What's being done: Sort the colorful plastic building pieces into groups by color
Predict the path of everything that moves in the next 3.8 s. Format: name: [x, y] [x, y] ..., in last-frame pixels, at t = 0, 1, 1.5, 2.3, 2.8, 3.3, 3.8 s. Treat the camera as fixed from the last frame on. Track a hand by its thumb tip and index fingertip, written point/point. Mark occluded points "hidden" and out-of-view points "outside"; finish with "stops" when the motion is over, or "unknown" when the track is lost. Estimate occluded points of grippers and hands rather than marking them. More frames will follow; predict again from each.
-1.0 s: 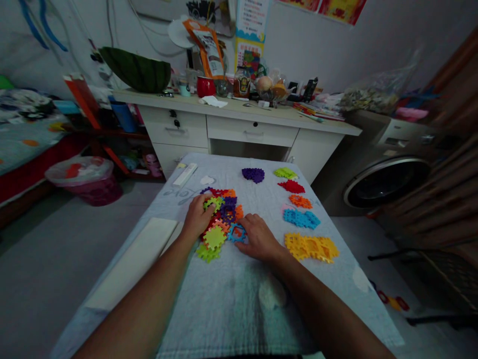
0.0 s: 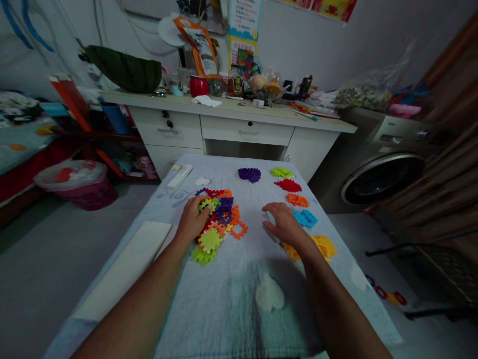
orange square frame piece: [238, 230] [267, 206] [287, 197] hidden hidden hidden hidden
solid lime green piece: [210, 239] [210, 239] [210, 239] [210, 239] [214, 245] [226, 225] [240, 216]
right hand: [265, 222]/[262, 211] [272, 213]/[263, 202] [288, 199]/[285, 192] [234, 226]/[232, 212] [224, 241]/[223, 218] [220, 242]/[216, 222] [239, 226]/[239, 206]

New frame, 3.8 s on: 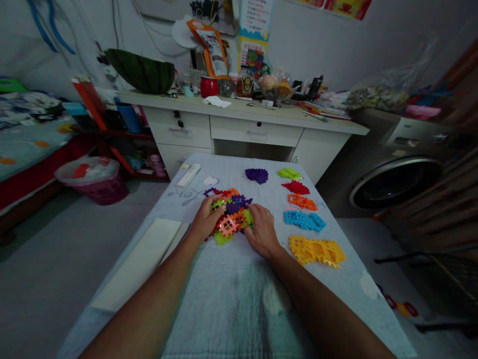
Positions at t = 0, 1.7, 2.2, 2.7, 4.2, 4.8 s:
solid lime green piece: [248, 216] [293, 172] hidden hidden hidden hidden
right hand: [247, 227]/[247, 206] [295, 175]/[295, 170] [297, 174]/[298, 170] [302, 171]/[300, 167] unknown

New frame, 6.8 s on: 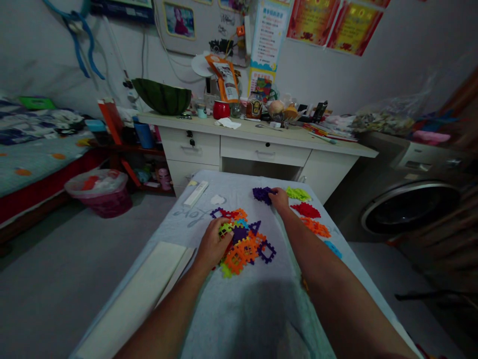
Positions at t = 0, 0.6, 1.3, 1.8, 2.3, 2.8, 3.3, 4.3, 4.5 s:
red toothed piece: [227, 213] [227, 213] [226, 212] [245, 208] [319, 205] [314, 211] hidden hidden hidden
left hand: [230, 232]/[230, 222] [230, 232]/[231, 222] [226, 226]/[221, 216] [228, 226]/[228, 222] stops
right hand: [271, 195]/[270, 191] [272, 196]/[270, 191] [228, 216]/[223, 213] [248, 211]/[242, 207] [323, 203]/[321, 203] [320, 212]/[318, 210] [307, 224]/[304, 219] [307, 245]/[301, 241] [305, 244]/[298, 239]

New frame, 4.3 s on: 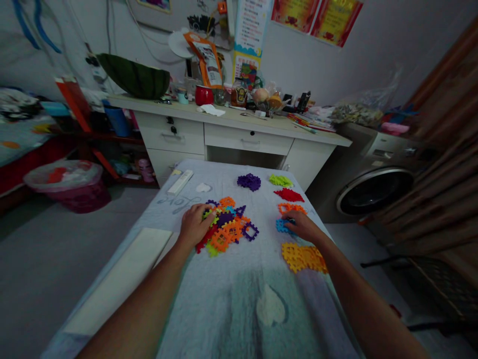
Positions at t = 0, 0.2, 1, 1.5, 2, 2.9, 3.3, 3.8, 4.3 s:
purple open-frame piece: [250, 231] [250, 231] [255, 222] [255, 222] [253, 199] [238, 181] stops
right hand: [286, 223]/[281, 221] [284, 223]/[279, 219] [260, 224]/[254, 224] [255, 228]/[258, 216] [255, 207]/[254, 202] [246, 192]/[241, 185] [246, 211]/[241, 210] [248, 215]/[244, 212] [251, 210]/[248, 208]

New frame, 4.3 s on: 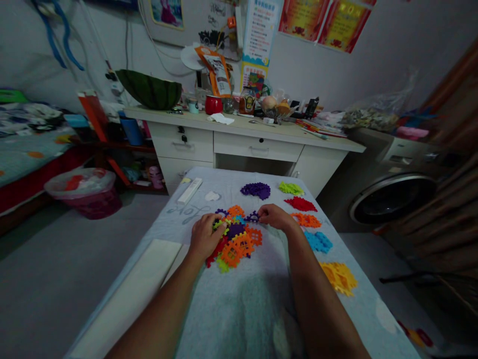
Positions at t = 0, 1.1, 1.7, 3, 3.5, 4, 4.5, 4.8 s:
orange toothed piece: [243, 244] [243, 244] [243, 244] [272, 222] [314, 218] hidden hidden hidden
right hand: [262, 220]/[259, 218] [291, 223]/[285, 222] [301, 242]/[295, 241] [278, 232]/[277, 224] [318, 221]/[321, 222] [299, 220]/[298, 217] [262, 248]/[252, 229] [263, 244]/[256, 230]

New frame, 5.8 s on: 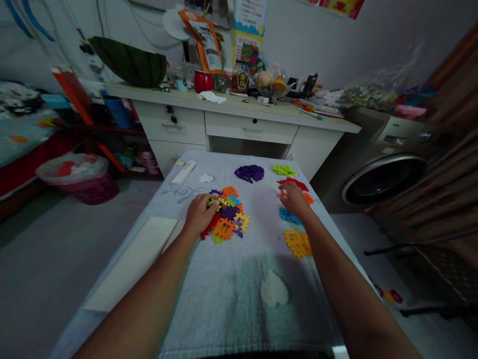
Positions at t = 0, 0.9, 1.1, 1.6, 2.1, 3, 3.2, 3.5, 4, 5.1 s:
yellow toothed piece: [241, 221] [241, 221] [241, 221] [241, 221] [243, 218] [320, 233] [326, 243] [326, 243] hidden hidden
orange square window piece: [224, 228] [224, 228] [224, 228] [224, 228] [224, 228] [224, 228] [224, 228] [224, 228] [224, 228] [305, 194]
right hand: [284, 197]/[278, 189] [285, 189]/[281, 190] [289, 191]/[285, 190] [263, 206]/[261, 199] [245, 221]/[242, 212] [322, 225]/[320, 222] [330, 231]/[326, 228] [328, 232]/[323, 228] [235, 240]/[233, 222] [306, 198]/[303, 187]

